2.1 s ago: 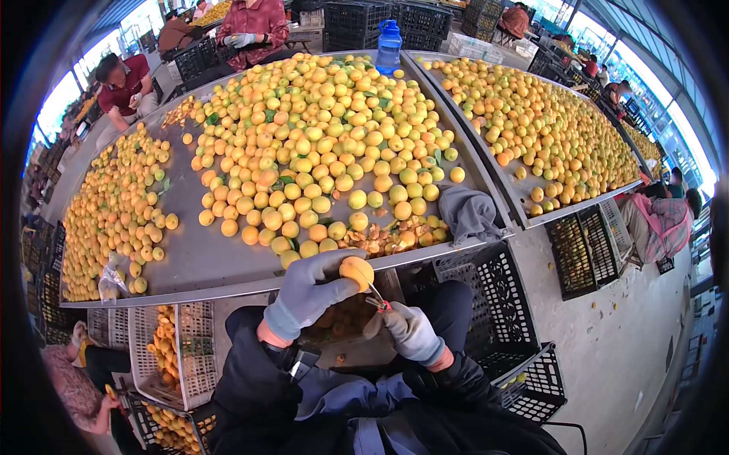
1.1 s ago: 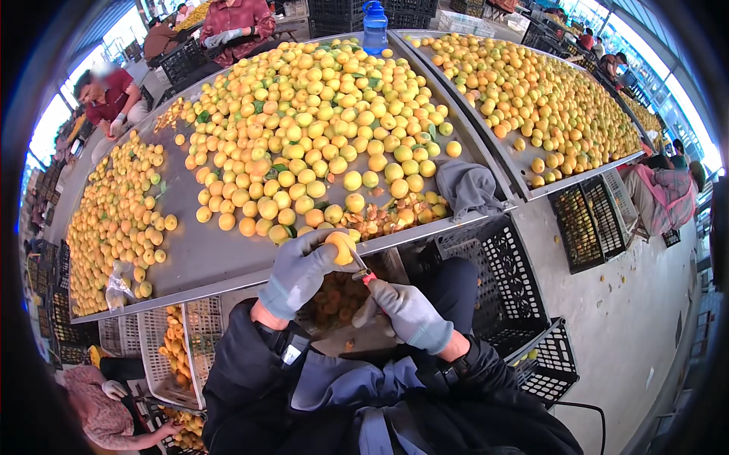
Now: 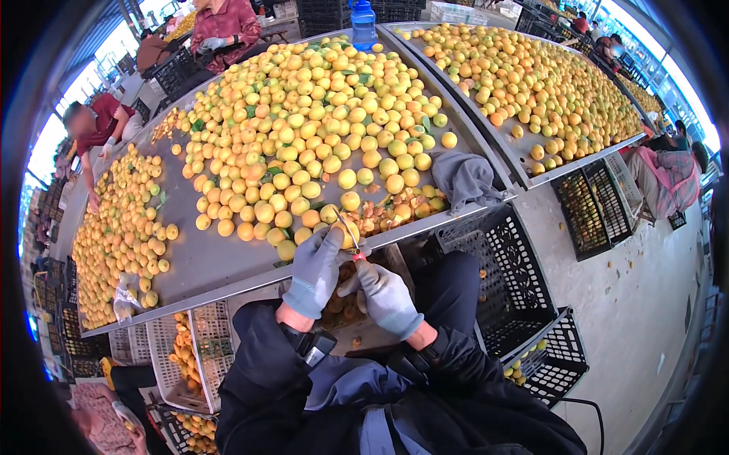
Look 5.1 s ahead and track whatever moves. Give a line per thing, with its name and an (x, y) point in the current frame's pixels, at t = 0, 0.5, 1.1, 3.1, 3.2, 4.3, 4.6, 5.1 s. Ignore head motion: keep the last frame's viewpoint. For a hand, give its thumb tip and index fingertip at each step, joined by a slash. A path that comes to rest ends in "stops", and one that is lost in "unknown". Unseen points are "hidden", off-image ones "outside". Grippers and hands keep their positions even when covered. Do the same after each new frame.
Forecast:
red-handled curved knife: (359, 257) (365, 258) (364, 257) (365, 255) (364, 255) (358, 246) (356, 242) (415, 217)
orange-yellow apricot: (345, 234) (353, 234) (352, 232) (352, 225) (351, 225) (344, 224) (334, 220) (333, 253)
left hand: (334, 231)/(347, 232) (337, 227)/(350, 226) (337, 225)/(350, 227) (337, 216)/(350, 219) (337, 216)/(351, 219) (341, 220)/(345, 231) (330, 214)/(341, 216) (339, 255)/(352, 255)
right hand: (361, 262)/(351, 290) (366, 263)/(354, 285) (364, 261)/(355, 287) (363, 261)/(355, 285) (363, 260)/(356, 284) (357, 249)/(355, 268) (364, 240)/(352, 278) (423, 217)/(414, 251)

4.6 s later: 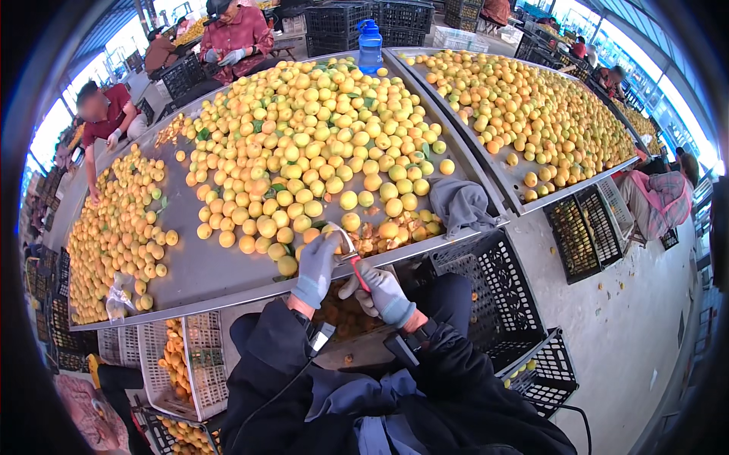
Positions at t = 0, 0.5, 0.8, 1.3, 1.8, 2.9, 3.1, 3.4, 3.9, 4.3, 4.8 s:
red-handled curved knife: (355, 262) (412, 240) (440, 237) (435, 237) (429, 235) (395, 224) (386, 229) (385, 255) (395, 257) (384, 265) (378, 266)
orange-yellow apricot: (334, 239) (333, 270) hidden hidden hidden hidden hidden hidden hidden hidden hidden
apricot half: hidden (372, 218) (372, 218) (368, 221) (359, 224) (336, 255) (336, 261) (328, 264) (333, 265) stops
left hand: (331, 233)/(341, 236) (339, 273)/(351, 273) (350, 305)/(343, 296) (372, 232)/(360, 218) (360, 231)/(352, 211) (333, 264)/(333, 241) (332, 267)/(336, 244) (326, 269)/(333, 245) (331, 268)/(338, 246) stops
right hand: (363, 260)/(350, 295) (420, 240)/(410, 272) (449, 237)/(432, 259) (444, 237)/(413, 255) (431, 238)/(411, 255) (370, 233)/(366, 216) (361, 240)/(357, 226) (361, 265)/(354, 253) (371, 269)/(364, 259) (361, 271)/(357, 258) (361, 270)/(352, 258)

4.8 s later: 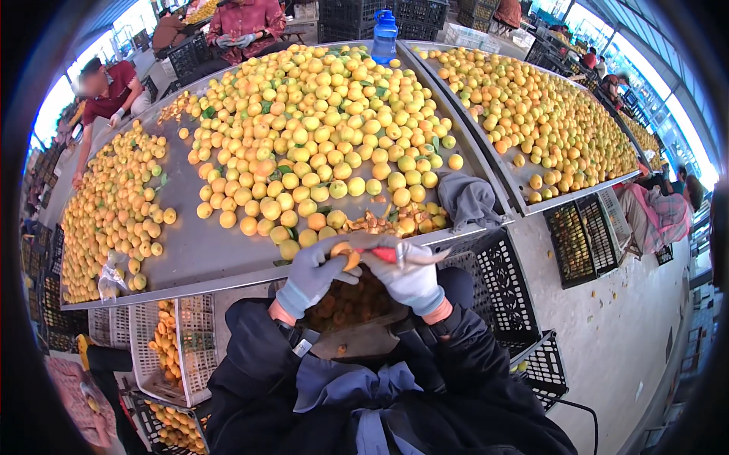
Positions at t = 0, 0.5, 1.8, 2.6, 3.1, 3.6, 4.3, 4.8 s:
red-handled curved knife: (388, 255) (421, 252) (404, 242) (406, 207) (357, 229) (379, 214) stops
apricot half: (345, 255) (334, 249) (338, 264) (337, 229) (340, 229) (342, 228) (337, 224) (335, 287)
left hand: (340, 257)/(347, 237) (334, 248)/(345, 235) (341, 257)/(345, 252) (326, 216)/(337, 221) (337, 217)/(340, 218) (348, 223)/(349, 221) (338, 220)/(344, 210) (343, 287)/(340, 269)
right hand: (370, 258)/(362, 244) (389, 253)/(385, 238) (376, 250)/(367, 242) (386, 214)/(383, 216) (347, 237)/(354, 227) (359, 223)/(358, 224) (367, 228)/(368, 227) (377, 224)/(392, 222)

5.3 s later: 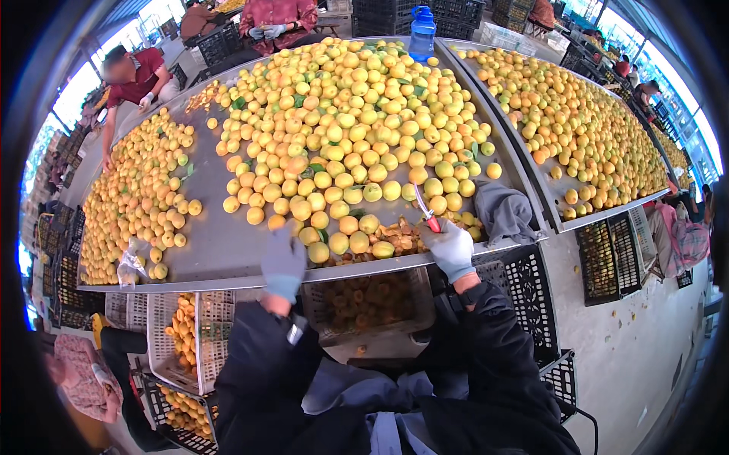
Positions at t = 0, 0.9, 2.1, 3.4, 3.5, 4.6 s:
red-handled curved knife: (432, 222) (440, 221) (398, 260) (375, 260) (372, 261) (389, 265)
whole yellow apricot: hidden (280, 245) (372, 260) (338, 260) (337, 260) (353, 265)
left hand: (302, 245)/(295, 234) (268, 242)/(281, 235) (365, 260)/(378, 254) (322, 257)/(346, 246) (321, 256)/(342, 248) (337, 258)/(364, 252)
right hand: (422, 231)/(430, 228) (431, 226)/(436, 224) (380, 273)/(383, 262) (372, 278)/(375, 266) (371, 277)/(375, 259) (383, 280)/(384, 272)

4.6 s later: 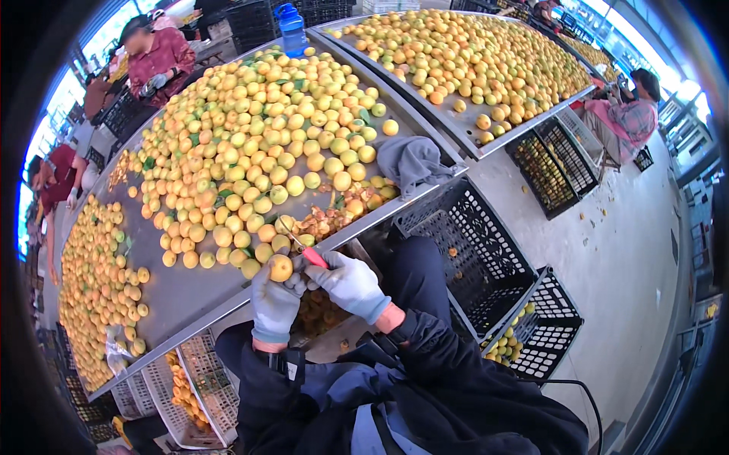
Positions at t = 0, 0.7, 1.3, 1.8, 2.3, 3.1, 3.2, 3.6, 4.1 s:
red-handled curved knife: (311, 255) (277, 266) (255, 259) (255, 252) (258, 255) (255, 257) (255, 257) (257, 260) (258, 263)
whole yellow apricot: (279, 267) (265, 273) (240, 267) stops
handful of greenish apricots: hidden hidden hidden (374, 118) (359, 151) (452, 140) (499, 173) (523, 306) hidden
left hand: (261, 266)/(285, 251) (247, 274)/(266, 252) (222, 273)/(242, 248) (224, 270)/(245, 246) (224, 269)/(246, 245) (221, 270)/(239, 244) stops
right hand: (308, 270)/(310, 262) (299, 271)/(291, 248) (373, 135)/(379, 134) (376, 137)/(371, 118) (357, 150)/(372, 149) (453, 140)/(455, 140) (493, 188)/(493, 186) (523, 301)/(520, 306) (536, 275)/(536, 273)

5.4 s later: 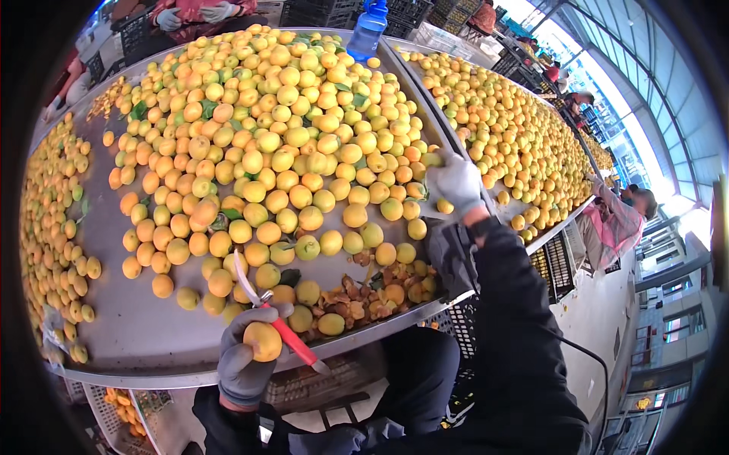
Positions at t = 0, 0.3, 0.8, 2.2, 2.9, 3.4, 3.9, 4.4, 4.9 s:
red-handled curved knife: (281, 328) (286, 337) (283, 336) (259, 322) (220, 299) (167, 301) (133, 300) (130, 301) (140, 296)
whole yellow apricot: (262, 340) (265, 345) (257, 335) (237, 324) (199, 308) (150, 315) (120, 317) (117, 317) (125, 311)
handful of greenish apricots: (432, 160) (345, 237) (353, 233) hidden hidden hidden hidden hidden hidden
handful of yellow-green apricots: hidden hidden hidden hidden (306, 238) (322, 231) (305, 210) (353, 213) (335, 230)
left hand: (240, 354)/(269, 317) (243, 357)/(274, 318) (234, 345)/(261, 306) (213, 323)/(243, 292) (174, 318)/(199, 275) (130, 331)/(141, 284) (107, 335)/(109, 296) (107, 333)/(108, 290) (115, 324)/(119, 288)
right hand: (429, 174)/(431, 164) (353, 253)/(358, 242) (355, 248)/(354, 218) (512, 356)/(509, 347) (316, 251)/(315, 231) (328, 240)/(336, 227) (298, 224)/(313, 205) (343, 215)/(353, 197) (336, 233)/(348, 230)

